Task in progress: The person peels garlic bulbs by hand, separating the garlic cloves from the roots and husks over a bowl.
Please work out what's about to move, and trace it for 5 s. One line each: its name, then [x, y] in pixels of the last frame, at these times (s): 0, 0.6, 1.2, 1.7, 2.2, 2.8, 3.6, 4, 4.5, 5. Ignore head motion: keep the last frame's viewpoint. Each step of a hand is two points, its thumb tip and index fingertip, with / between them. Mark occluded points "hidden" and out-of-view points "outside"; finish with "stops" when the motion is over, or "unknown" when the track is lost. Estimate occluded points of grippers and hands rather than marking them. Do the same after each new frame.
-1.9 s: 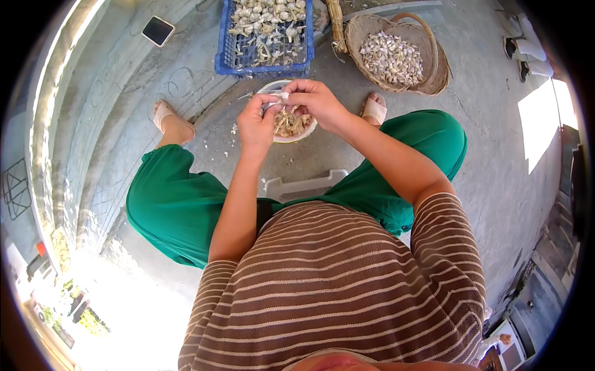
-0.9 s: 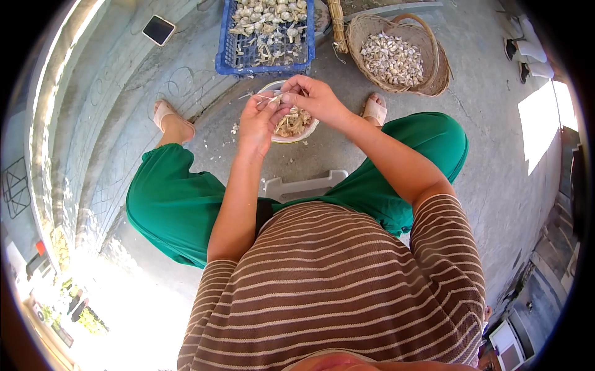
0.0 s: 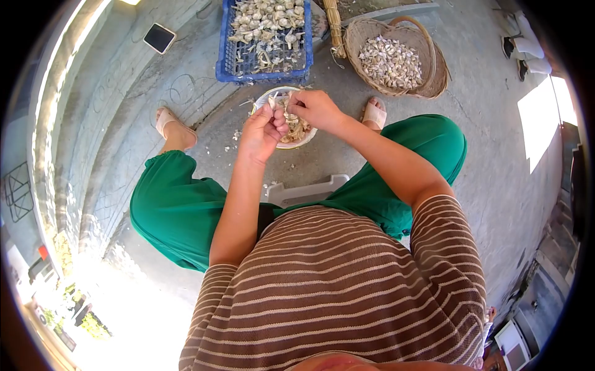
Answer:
small garlic clove cluster: [273, 105] [296, 90] [330, 48] hidden hidden hidden hidden hidden hidden hidden
white garlic bulb: hidden hidden hidden hidden [262, 49] [266, 102] [269, 118] [269, 115] [276, 114] [276, 117]
left hand: [268, 104]/[276, 107] [275, 106]/[282, 107] [281, 108]/[286, 103] [280, 103]/[285, 100] [269, 101]/[273, 95] [259, 105]/[261, 96] [269, 128]/[262, 118] [267, 122]/[260, 114] [275, 122]/[267, 112] [264, 117]/[263, 112]
right hand: [288, 107]/[292, 104] [296, 84]/[295, 89] [332, 55]/[331, 51] [284, 44]/[281, 41] [262, 54]/[263, 55] [265, 99]/[261, 93] [271, 118]/[259, 111] [268, 111]/[261, 107] [274, 113]/[270, 109] [276, 115]/[267, 111]

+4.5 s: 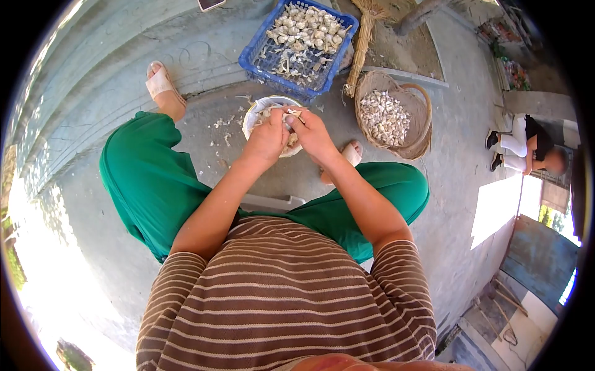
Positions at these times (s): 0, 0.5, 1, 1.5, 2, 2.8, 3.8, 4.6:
left hand: [285, 126]/[282, 114] [277, 117]/[277, 112] [277, 111]/[280, 115] [273, 106]/[275, 109] [280, 112]/[278, 111] [277, 121]/[271, 116] [285, 116]/[282, 111] [276, 106]/[279, 108]
right hand: [288, 118]/[283, 113] [291, 120]/[283, 113] [294, 116]/[286, 109] [298, 111]/[291, 105] [293, 116]/[296, 106] [289, 123]/[289, 116] [290, 118]/[285, 109] [300, 109]/[291, 108]

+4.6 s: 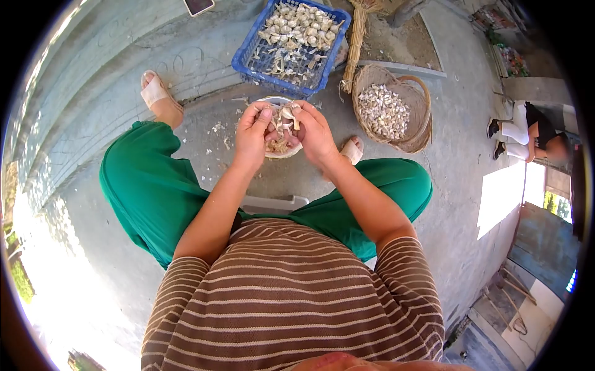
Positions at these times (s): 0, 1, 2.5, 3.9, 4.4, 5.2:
left hand: [270, 108]/[273, 110] [281, 116]/[277, 114] [277, 117]/[281, 115] [277, 116]/[277, 115] [284, 120]/[287, 124] [281, 115]/[285, 120]
right hand: [294, 109]/[286, 109] [290, 114]/[288, 102] [294, 114]/[283, 111] [292, 115]/[289, 110] [291, 125]/[289, 122] [288, 124]/[283, 115]

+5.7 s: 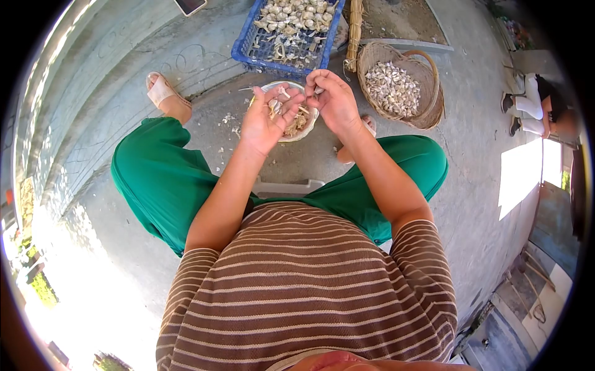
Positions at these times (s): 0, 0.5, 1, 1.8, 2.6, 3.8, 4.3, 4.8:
white garlic bulb: [277, 105] [286, 104] [297, 95] [294, 102] [366, 66] hidden hidden hidden
long-stemmed garlic bulb: hidden hidden hidden hidden hidden [283, 57] [290, 86] [290, 90]
left hand: [260, 84]/[287, 87] [263, 89]/[293, 89] [283, 102]/[289, 96] [290, 102]/[292, 105] [293, 99]/[295, 93] [277, 87]/[281, 82] [283, 89]/[286, 86] [287, 96]/[289, 93]
right hand: [321, 74]/[314, 75] [286, 107]/[283, 98] [304, 86]/[306, 98] [297, 97]/[299, 97] [365, 63]/[364, 61] [284, 55]/[281, 55] [296, 83]/[290, 79] [298, 89]/[291, 85]

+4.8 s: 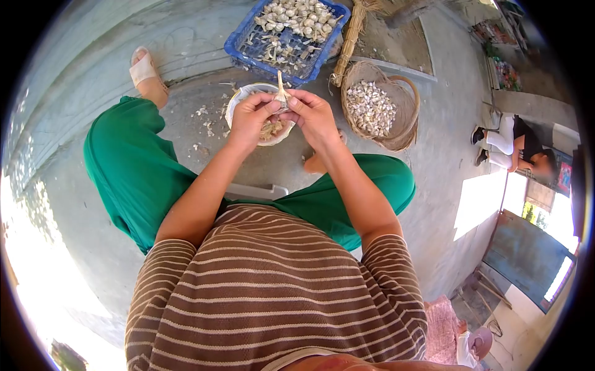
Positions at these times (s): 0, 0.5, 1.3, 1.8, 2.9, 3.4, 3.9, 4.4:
long-stemmed garlic bulb: [282, 97] [283, 100] [280, 105] [283, 104] [263, 105] [278, 109] [282, 106] [286, 110]
left hand: [278, 103]/[280, 100] [274, 98]/[280, 96] [279, 111]/[281, 103] [274, 103]/[281, 98] [267, 96]/[269, 99] [284, 115]/[286, 108] [285, 113]/[279, 113] [278, 106]/[281, 110]
right hand: [291, 99]/[284, 92] [291, 103]/[287, 96] [284, 108]/[284, 104] [294, 99]/[287, 99] [289, 109]/[288, 99] [308, 91]/[301, 88] [286, 106]/[283, 101] [289, 104]/[285, 101]

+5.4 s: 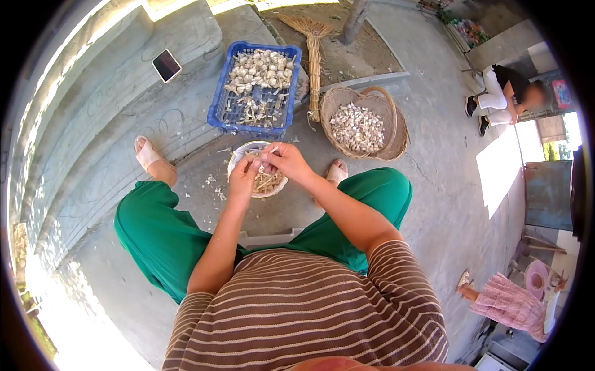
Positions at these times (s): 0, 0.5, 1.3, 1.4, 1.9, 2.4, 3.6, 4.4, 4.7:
long-stemmed garlic bulb: [261, 160] [262, 159] [258, 160] [258, 161] [264, 159] [326, 124] hidden hidden hidden
white garlic bulb: hidden hidden hidden hidden hidden hidden [268, 81] [248, 151] [241, 158]
left hand: [259, 159]/[261, 164] [254, 160]/[255, 165] [256, 159]/[257, 165] [257, 160]/[257, 165] [261, 166]/[258, 163] [258, 167]/[256, 166] [250, 153]/[254, 153] [249, 153]/[248, 148] [242, 155]/[242, 150]
right hand: [263, 155]/[262, 159] [265, 152]/[263, 158] [263, 156]/[257, 153] [261, 158]/[257, 156] [268, 159]/[267, 164] [329, 121]/[321, 122] [268, 96]/[266, 90] [252, 142]/[246, 147] [247, 149]/[243, 155]

